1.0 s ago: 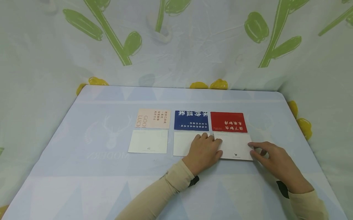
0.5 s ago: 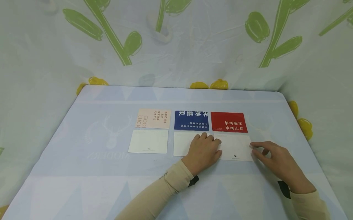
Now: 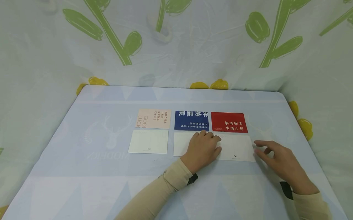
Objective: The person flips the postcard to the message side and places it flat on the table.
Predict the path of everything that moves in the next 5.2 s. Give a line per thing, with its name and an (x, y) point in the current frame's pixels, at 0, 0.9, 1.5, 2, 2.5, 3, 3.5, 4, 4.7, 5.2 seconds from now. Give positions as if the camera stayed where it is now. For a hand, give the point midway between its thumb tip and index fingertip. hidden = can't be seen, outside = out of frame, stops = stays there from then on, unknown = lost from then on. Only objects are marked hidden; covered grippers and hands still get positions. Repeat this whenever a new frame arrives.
left hand: (219, 143) (214, 124) (214, 119) (217, 118) (216, 120) (217, 120) (217, 120) (217, 119) (216, 115) (214, 114)
right hand: (255, 149) (261, 143) (258, 135) (249, 126) (246, 121) (242, 119) stops

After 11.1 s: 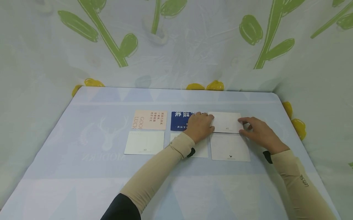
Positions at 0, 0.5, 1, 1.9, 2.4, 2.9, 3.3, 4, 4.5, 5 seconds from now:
left hand: (212, 122) (211, 123) (211, 122) (185, 118) (174, 119) stops
right hand: (239, 127) (239, 128) (239, 128) (240, 120) (232, 120) (224, 121) (218, 122) (210, 119) (202, 117) (198, 119)

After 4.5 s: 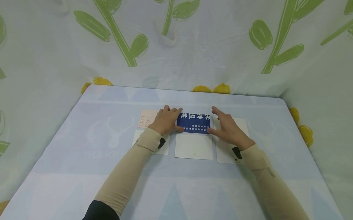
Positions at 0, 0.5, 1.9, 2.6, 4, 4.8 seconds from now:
blue postcard with white back: (194, 123) (194, 123) (194, 121) (196, 122) (201, 117) (200, 118)
left hand: (182, 120) (182, 120) (182, 120) (181, 115) (181, 109) (178, 118)

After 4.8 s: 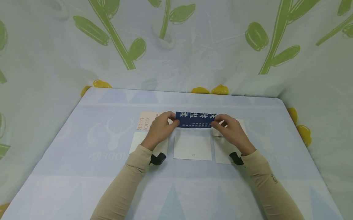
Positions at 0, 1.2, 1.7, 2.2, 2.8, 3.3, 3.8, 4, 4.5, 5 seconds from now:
right hand: (211, 123) (214, 121) (213, 121) (211, 123) (209, 122) (206, 124) (206, 127) stops

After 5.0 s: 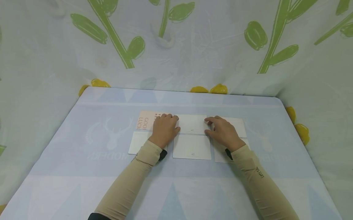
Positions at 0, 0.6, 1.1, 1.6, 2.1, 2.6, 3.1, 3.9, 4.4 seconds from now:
left hand: (177, 123) (173, 124) (158, 124) (139, 120) (137, 120) (140, 118) (140, 118) stops
right hand: (205, 127) (206, 124) (203, 125) (197, 120) (184, 122) (176, 122) (167, 121) (163, 119) (163, 120)

